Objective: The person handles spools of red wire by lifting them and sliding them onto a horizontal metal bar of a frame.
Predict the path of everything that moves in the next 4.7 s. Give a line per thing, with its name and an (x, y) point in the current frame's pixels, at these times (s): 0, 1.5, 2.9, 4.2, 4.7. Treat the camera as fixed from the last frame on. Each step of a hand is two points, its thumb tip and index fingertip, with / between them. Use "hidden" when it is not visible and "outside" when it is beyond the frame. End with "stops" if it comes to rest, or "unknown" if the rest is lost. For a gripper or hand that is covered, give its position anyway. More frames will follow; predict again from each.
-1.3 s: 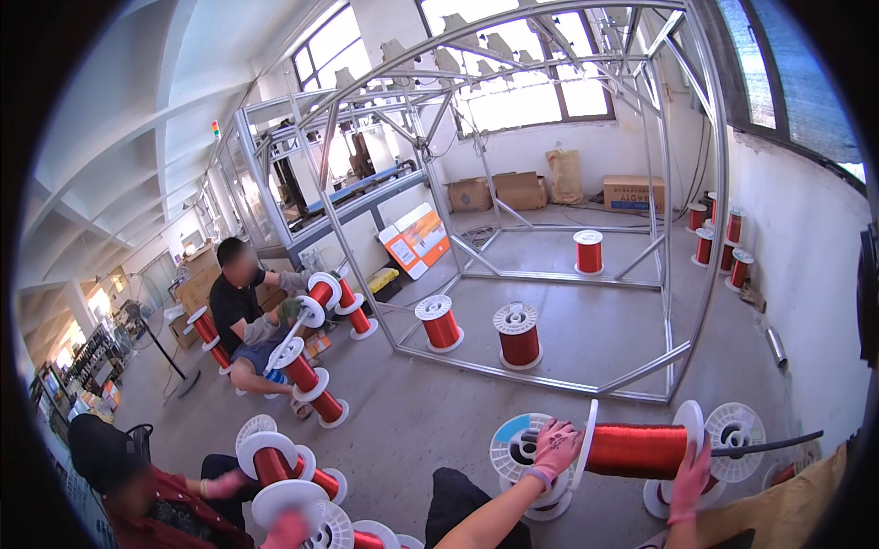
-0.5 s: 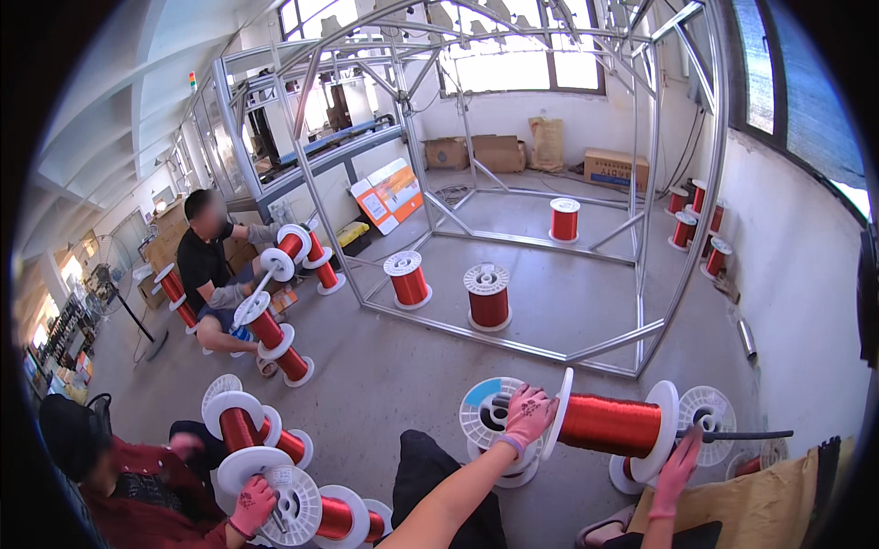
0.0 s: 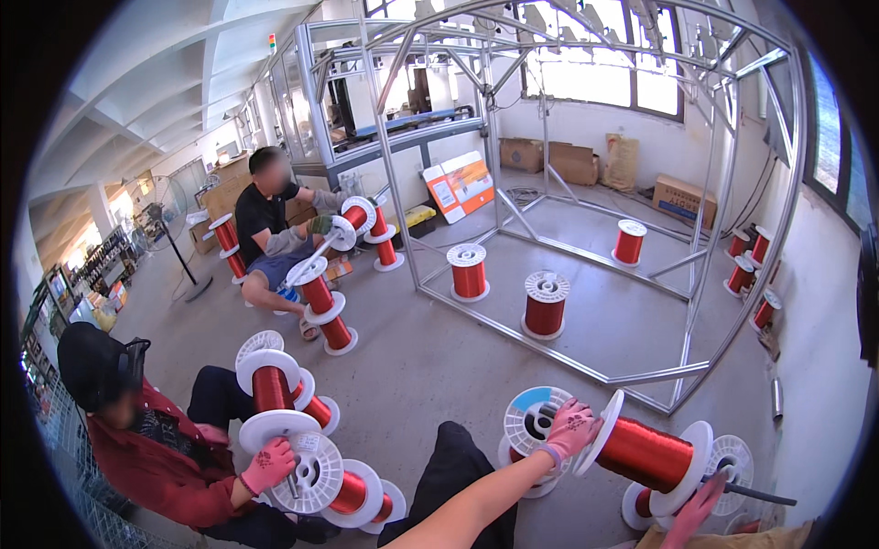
right hand: (703, 487)/(714, 479) (714, 463)/(734, 454) (709, 466)/(725, 458) (710, 490)/(718, 477) (714, 471)/(730, 459)

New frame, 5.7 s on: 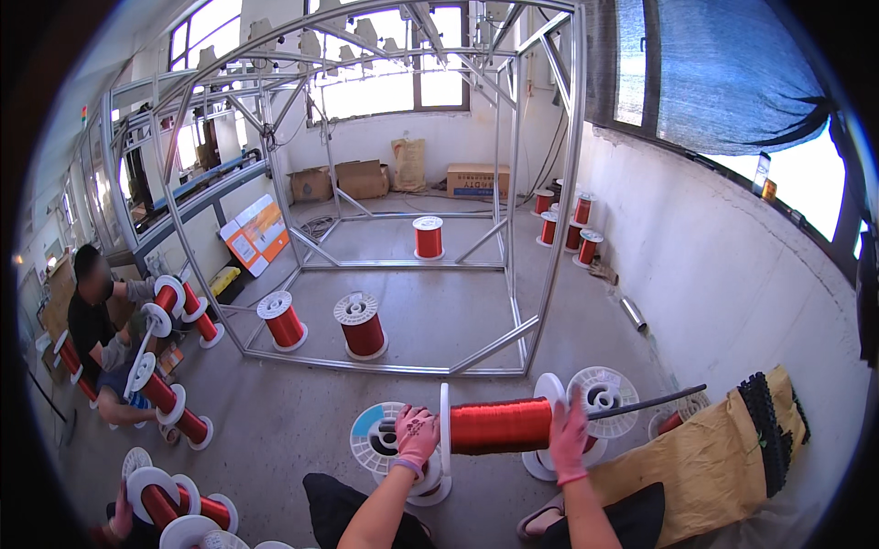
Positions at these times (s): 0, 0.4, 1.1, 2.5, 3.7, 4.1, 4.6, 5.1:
right hand: (563, 415)/(578, 396) (567, 403)/(579, 383) (558, 469)/(567, 456) (554, 467)/(564, 452) (561, 416)/(582, 395) (565, 410)/(582, 390) (564, 415)/(582, 396) (559, 428)/(578, 407)

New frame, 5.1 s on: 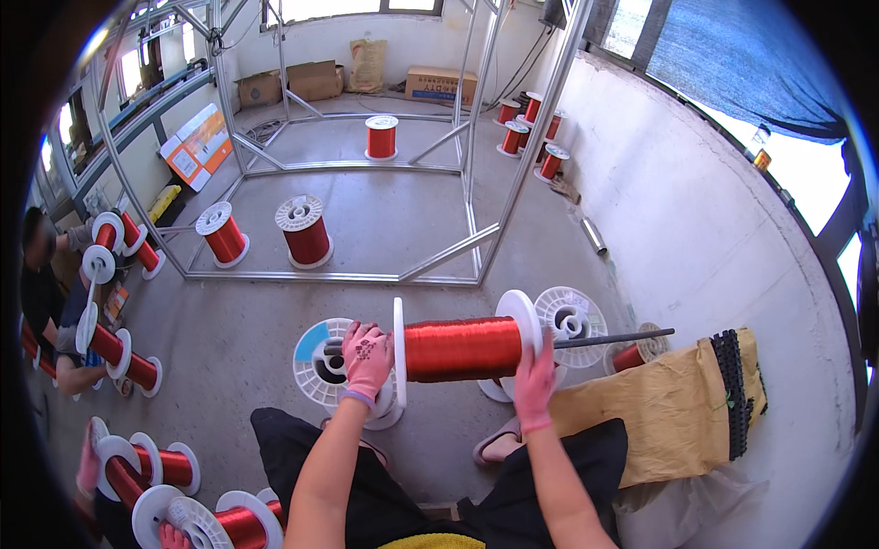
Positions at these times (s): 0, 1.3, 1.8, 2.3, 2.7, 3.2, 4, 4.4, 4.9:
white spool of red wire: (463, 349) (449, 344) (451, 342) (453, 345) (456, 345) (448, 341) (444, 346) (451, 344) (454, 345)
right hand: (526, 354)/(547, 332) (532, 340)/(532, 338) (535, 373)/(544, 357) (543, 359)/(550, 343) (536, 371)/(546, 355) (534, 349)/(548, 330) (519, 396)/(532, 378) (503, 409)/(516, 395) (514, 407)/(527, 391)

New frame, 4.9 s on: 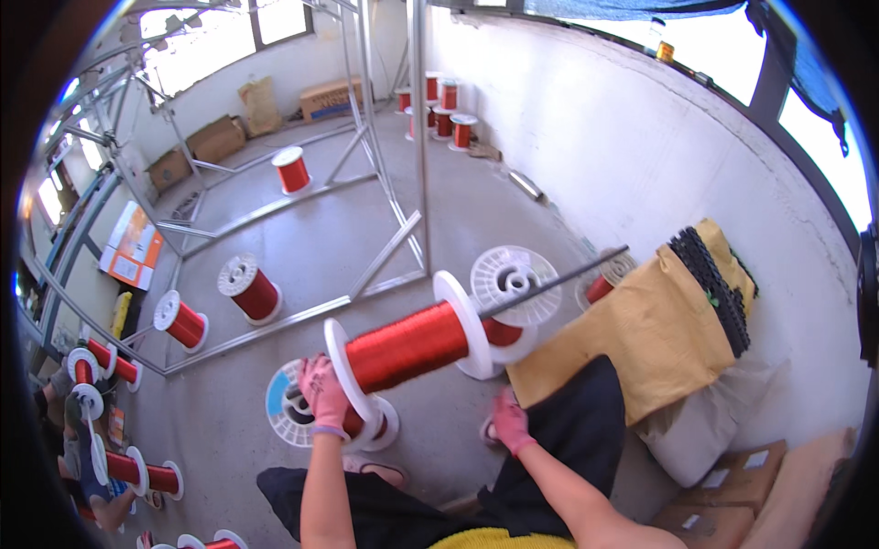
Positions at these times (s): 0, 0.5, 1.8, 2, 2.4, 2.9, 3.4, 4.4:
right hand: (489, 384)/(496, 363) (494, 362)/(502, 340) (493, 384)/(497, 363) (463, 316)/(478, 290) (467, 310)/(479, 285) (466, 307)/(480, 279) (466, 320)/(481, 294) (485, 382)/(491, 362)

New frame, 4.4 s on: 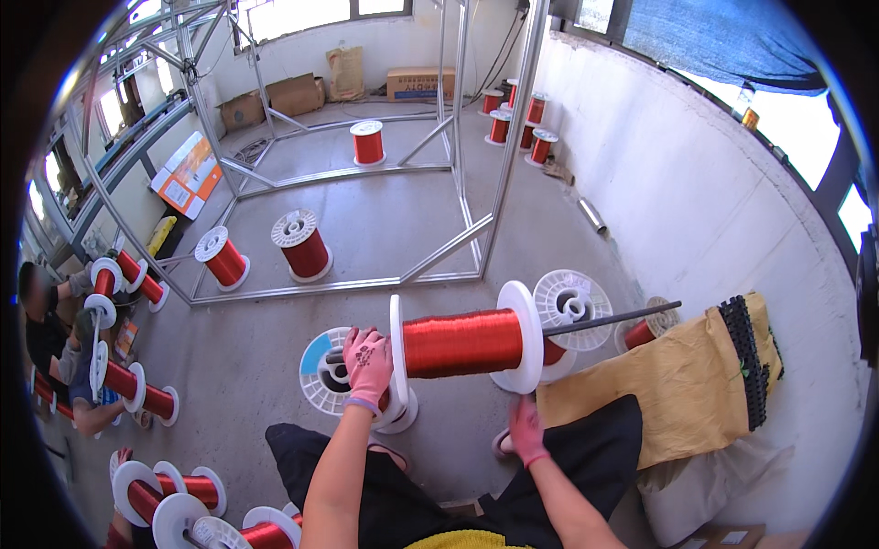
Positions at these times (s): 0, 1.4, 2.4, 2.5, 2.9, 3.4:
right hand: (518, 393)/(529, 376) (532, 391)/(539, 376) (548, 332)/(558, 312) (541, 327)/(552, 309) (538, 320)/(559, 296) (532, 343)/(546, 324)

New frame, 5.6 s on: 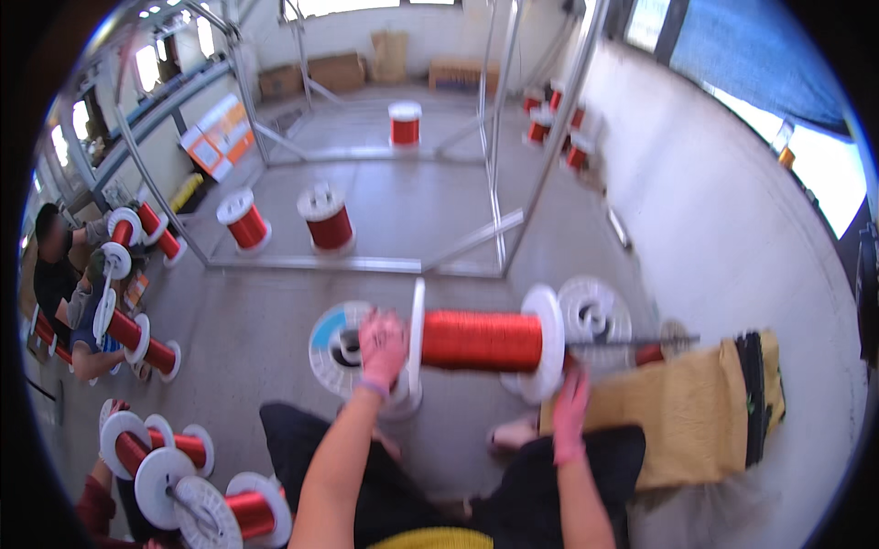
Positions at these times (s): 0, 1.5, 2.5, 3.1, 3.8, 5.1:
right hand: (563, 377)/(568, 362) (559, 352)/(573, 332) (542, 403)/(554, 388) (553, 364)/(573, 343) (529, 405)/(541, 390) (528, 397)/(544, 382)

